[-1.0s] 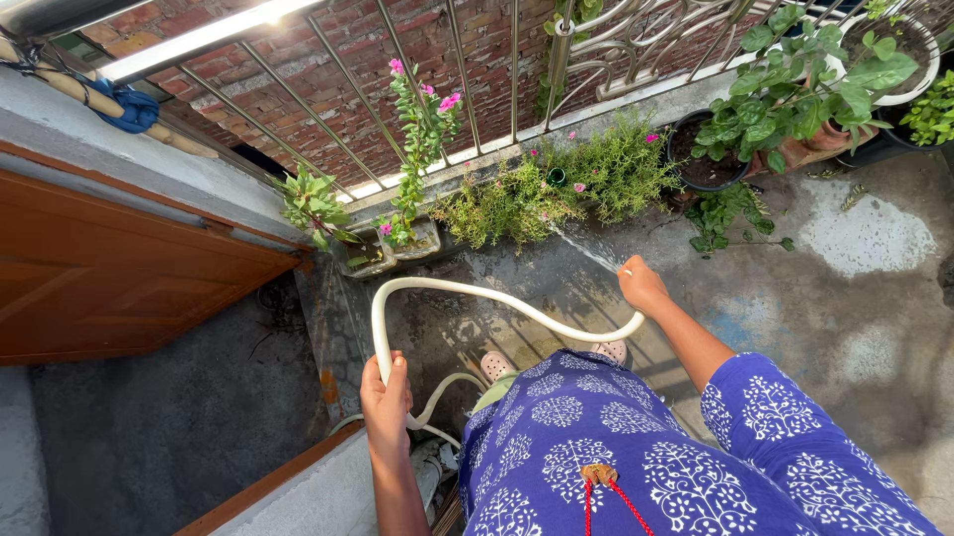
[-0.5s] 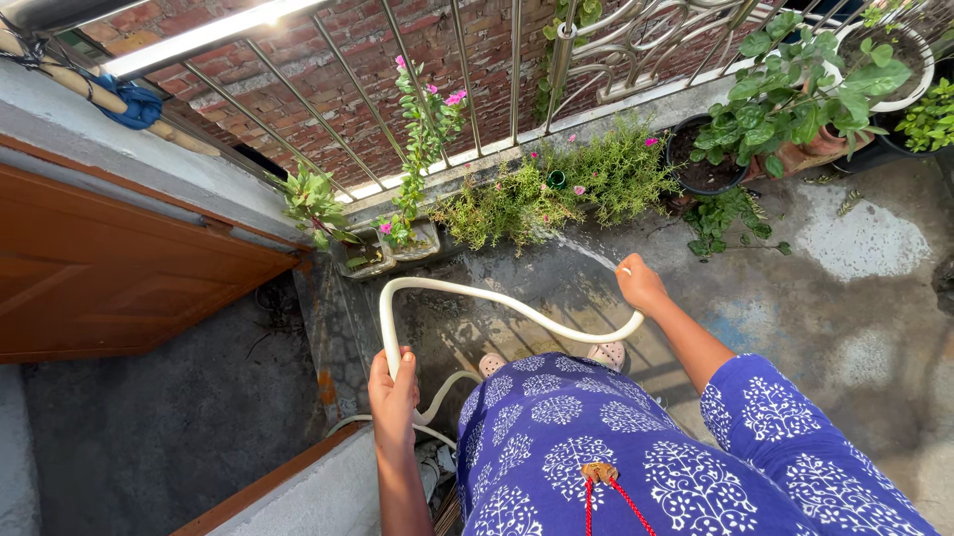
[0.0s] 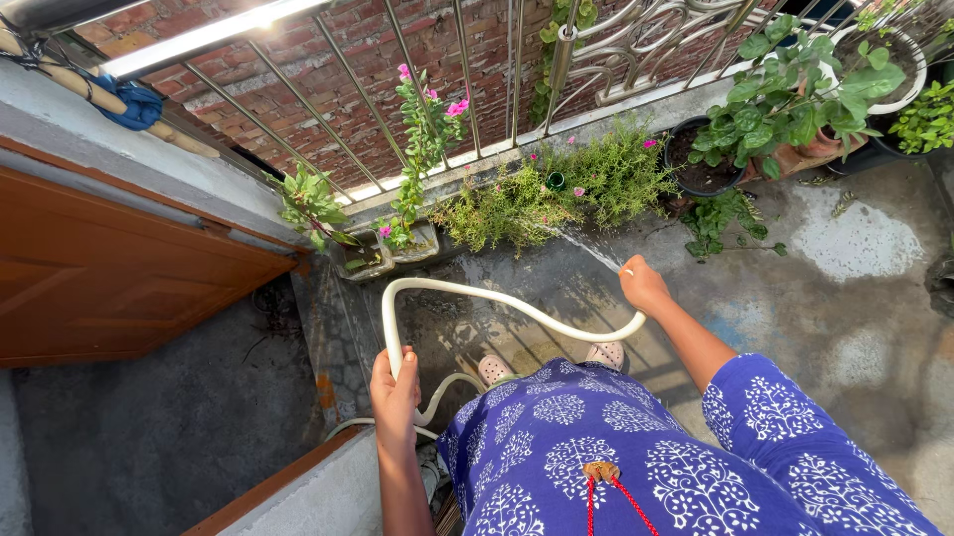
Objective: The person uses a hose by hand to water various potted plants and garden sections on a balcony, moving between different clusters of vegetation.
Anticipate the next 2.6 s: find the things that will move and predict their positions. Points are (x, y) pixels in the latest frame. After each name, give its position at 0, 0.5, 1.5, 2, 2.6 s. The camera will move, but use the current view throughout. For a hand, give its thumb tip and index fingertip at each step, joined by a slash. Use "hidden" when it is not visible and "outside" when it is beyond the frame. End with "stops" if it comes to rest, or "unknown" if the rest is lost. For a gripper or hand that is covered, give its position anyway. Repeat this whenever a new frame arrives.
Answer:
white garden hose: (499, 296) (492, 295) (463, 309) (491, 302) (519, 290)
left hand: (410, 354)/(410, 348) (394, 353)/(396, 349) (367, 359)/(368, 353) (394, 334)/(396, 330) (431, 319)/(431, 313)
right hand: (624, 272)/(626, 270) (620, 273)/(623, 272) (577, 288)/(582, 285) (600, 301)/(603, 298) (629, 298)/(632, 296)

